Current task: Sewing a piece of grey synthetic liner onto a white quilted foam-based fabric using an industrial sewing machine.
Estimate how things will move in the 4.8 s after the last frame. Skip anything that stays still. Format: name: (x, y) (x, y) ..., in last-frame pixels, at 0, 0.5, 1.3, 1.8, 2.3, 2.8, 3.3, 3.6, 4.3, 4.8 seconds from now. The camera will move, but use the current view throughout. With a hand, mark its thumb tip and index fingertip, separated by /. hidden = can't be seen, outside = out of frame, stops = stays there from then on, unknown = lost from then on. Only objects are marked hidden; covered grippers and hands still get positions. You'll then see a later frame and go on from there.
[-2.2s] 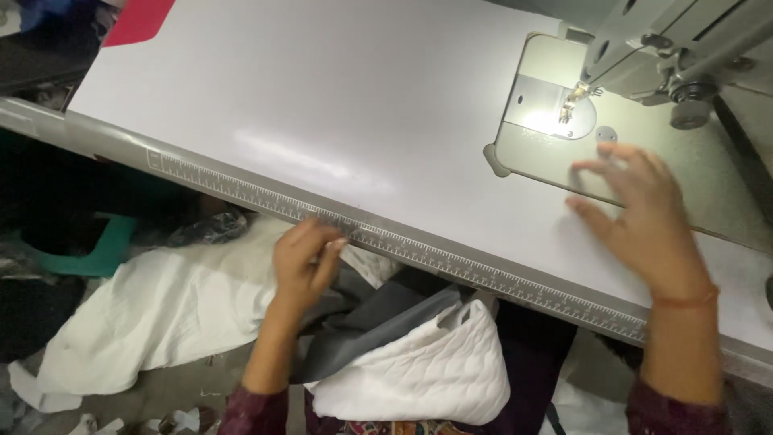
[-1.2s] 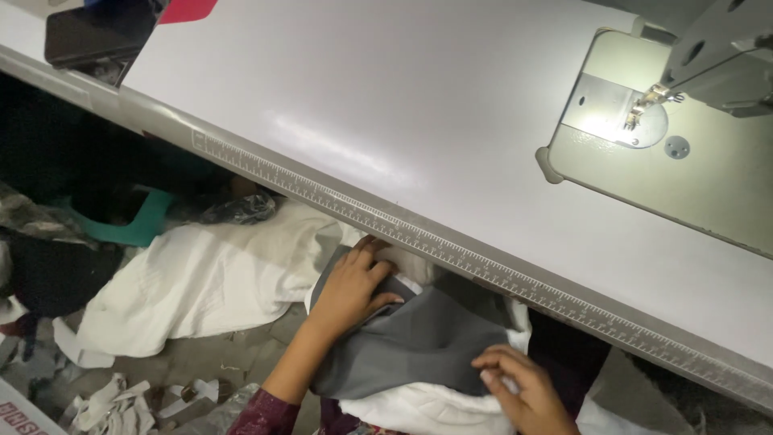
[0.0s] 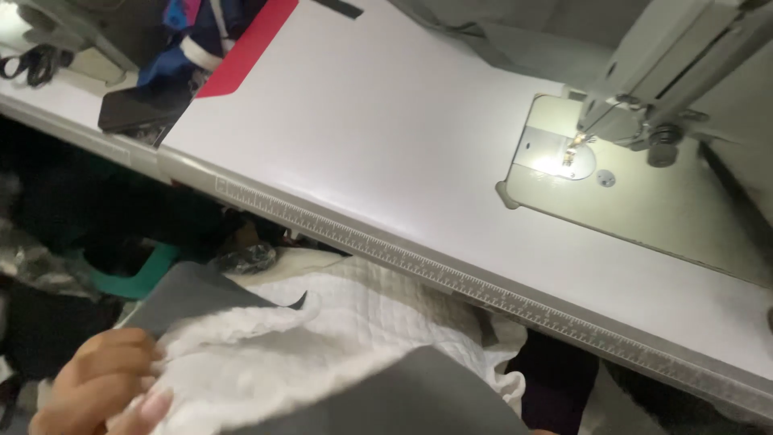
grey synthetic liner piece: (374, 405) (450, 269) (426, 273) (416, 266) (414, 271) (400, 261) (405, 265) (409, 266) (413, 267) (409, 260)
white quilted foam fabric: (302, 344) (389, 357) (379, 350) (382, 341) (379, 351) (383, 350) (389, 348) (387, 345) (386, 347) (395, 353)
left hand: (183, 388)/(153, 376) (429, 162)/(448, 140) (395, 172)/(393, 168) (380, 163)/(370, 159) (399, 173)/(397, 161) (526, 258)/(501, 237) (539, 239)/(516, 230) (539, 240)/(519, 232) (539, 238)/(519, 232) (548, 248)/(560, 239)
right hand: (490, 368)/(499, 343) (537, 363)/(552, 337) (515, 395)/(511, 385) (522, 398)/(515, 390) (513, 393)/(522, 393) (507, 382)/(516, 372) (497, 389)/(497, 377) (491, 393)/(492, 382) (500, 392)/(502, 384) (497, 392)/(500, 384)

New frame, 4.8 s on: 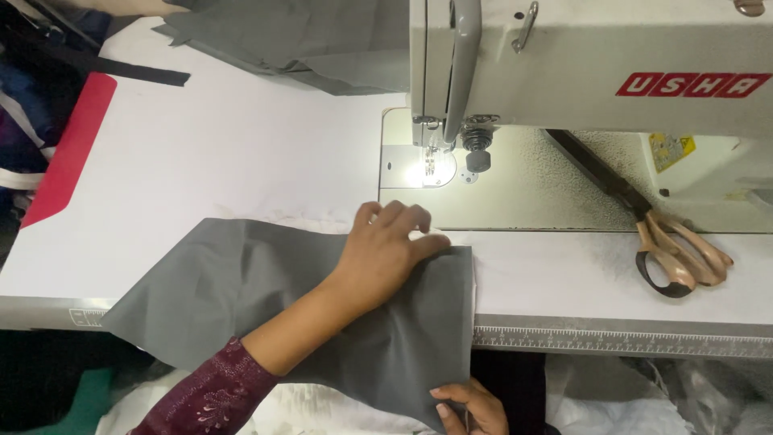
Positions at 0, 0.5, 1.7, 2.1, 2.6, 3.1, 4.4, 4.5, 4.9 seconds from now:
grey synthetic liner piece: (308, 302) (308, 298) (286, 280) (278, 253) (279, 243) (279, 241) (284, 232) (285, 233) (278, 229)
white quilted foam fabric: (308, 408) (321, 414) (303, 396) (298, 369) (301, 357) (303, 345) (253, 353) (252, 354) (246, 348)
left hand: (427, 255)/(436, 242) (456, 303)/(461, 258) (439, 274)/(436, 219) (428, 240)/(427, 185) (426, 235)/(426, 183) (426, 233)/(426, 182) (416, 399)/(445, 335) (420, 415)/(448, 356) (421, 297)/(418, 235)
right hand: (439, 402)/(439, 393) (436, 410)/(435, 396) (435, 266)/(437, 201) (427, 224)/(433, 167) (425, 217)/(438, 167) (428, 218)/(441, 170) (460, 194)/(467, 162) (461, 195)/(467, 164) (457, 201)/(463, 185)

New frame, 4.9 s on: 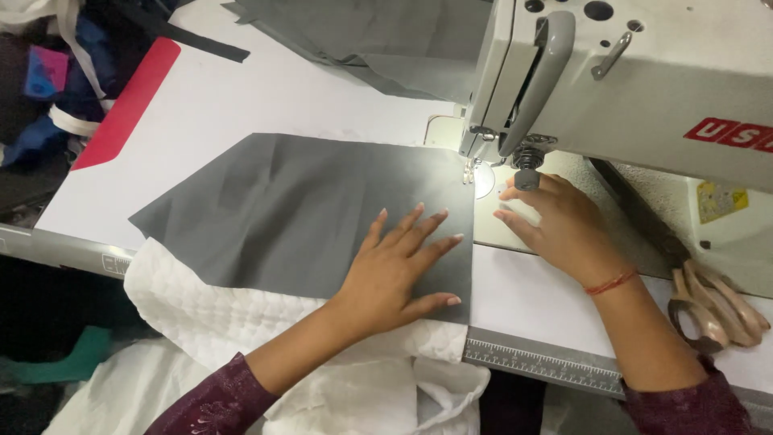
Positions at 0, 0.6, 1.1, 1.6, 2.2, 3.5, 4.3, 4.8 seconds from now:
grey synthetic liner piece: (324, 217) (330, 219) (331, 216) (325, 216) (326, 212) (345, 141) (346, 132) (339, 125)
white quilted foam fabric: (278, 326) (322, 334) (324, 330) (296, 319) (291, 309) (341, 271) (320, 269) (316, 265)
left hand: (452, 305)/(458, 244) (328, 301)/(338, 292) (319, 291)/(332, 286) (448, 288)/(442, 218) (460, 294)/(447, 208) (465, 215)/(457, 143) (368, 254)/(359, 188) (250, 212)/(227, 163)
right hand: (499, 217)/(506, 202) (463, 335)/(473, 328) (455, 331)/(463, 324) (453, 330)/(459, 322) (453, 329)/(459, 320) (462, 324)/(471, 309) (437, 356)/(448, 352) unknown

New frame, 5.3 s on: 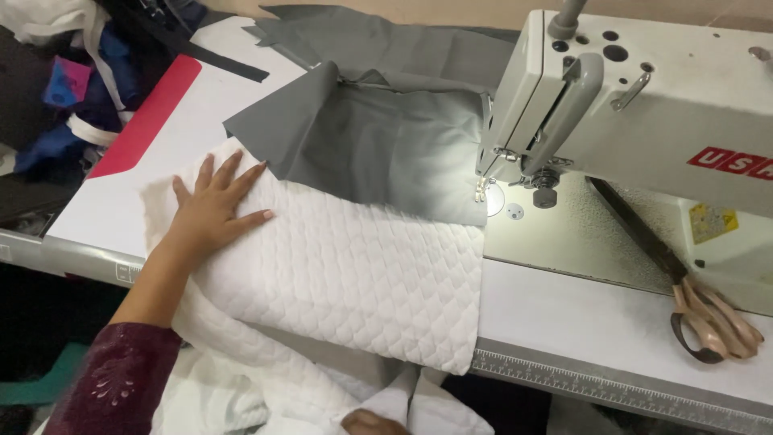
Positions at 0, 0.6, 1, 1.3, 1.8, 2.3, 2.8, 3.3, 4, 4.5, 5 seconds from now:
grey synthetic liner piece: (368, 145) (363, 141) (370, 143) (365, 143) (366, 139) (361, 138) (360, 138) (361, 136) (389, 237) (378, 253) (349, 315)
white quilted foam fabric: (338, 278) (327, 282) (337, 273) (338, 279) (340, 273) (342, 272) (341, 273) (345, 264) (265, 290) (252, 310) (195, 329)
left hand: (272, 217)/(261, 167) (442, 222)/(462, 209) (440, 218)/(456, 219) (439, 220)/(455, 221) (442, 214)/(456, 213) (443, 200)/(454, 201) (444, 198)/(455, 198) (414, 182)/(425, 181) (449, 354)/(448, 347) (346, 202)/(328, 152) (214, 428)/(219, 393)

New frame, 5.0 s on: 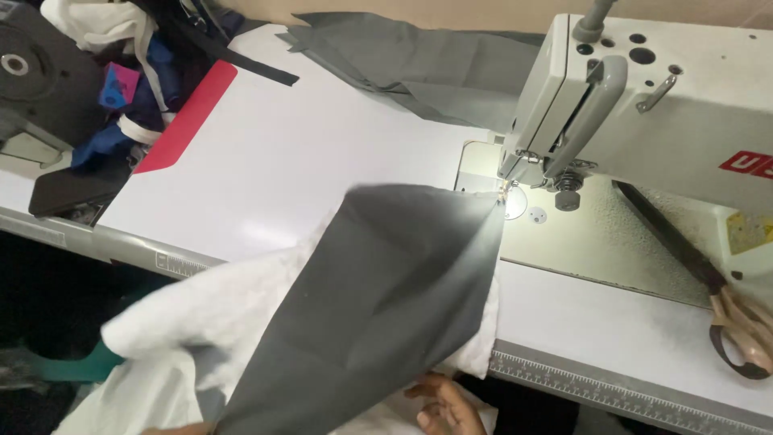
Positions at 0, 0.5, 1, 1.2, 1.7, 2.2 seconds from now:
grey synthetic liner piece: (368, 308) (379, 317) (414, 319) (388, 316) (390, 306) (388, 313)
white quilted foam fabric: (223, 314) (231, 342) (233, 319) (222, 314) stops
left hand: (239, 406)/(244, 374) (322, 278)/(310, 239) (363, 246)/(352, 239) (351, 220)/(340, 214) (378, 186)/(363, 167) (354, 201)/(362, 202)
right hand: (420, 404)/(419, 378) (402, 406)/(401, 371) (492, 433)/(497, 404) (449, 421)/(471, 366) (443, 424)/(447, 372) (425, 434)/(436, 380)

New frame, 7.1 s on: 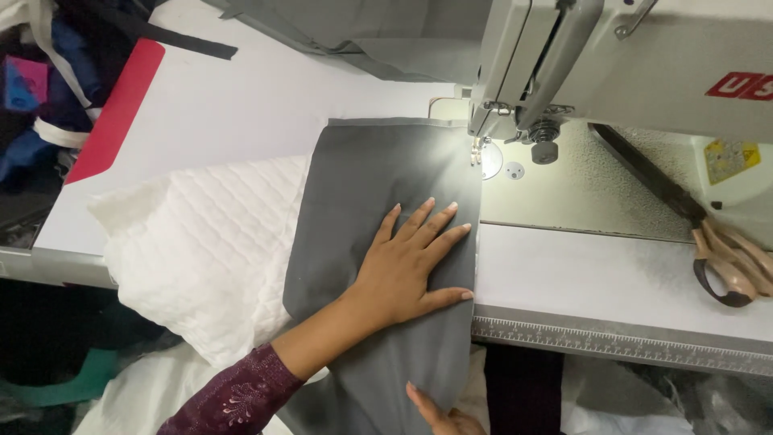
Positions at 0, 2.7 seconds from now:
grey synthetic liner piece: (386, 278) (397, 215)
white quilted foam fabric: (217, 248) (228, 203)
left hand: (469, 293)/(462, 224) (375, 334)/(366, 273)

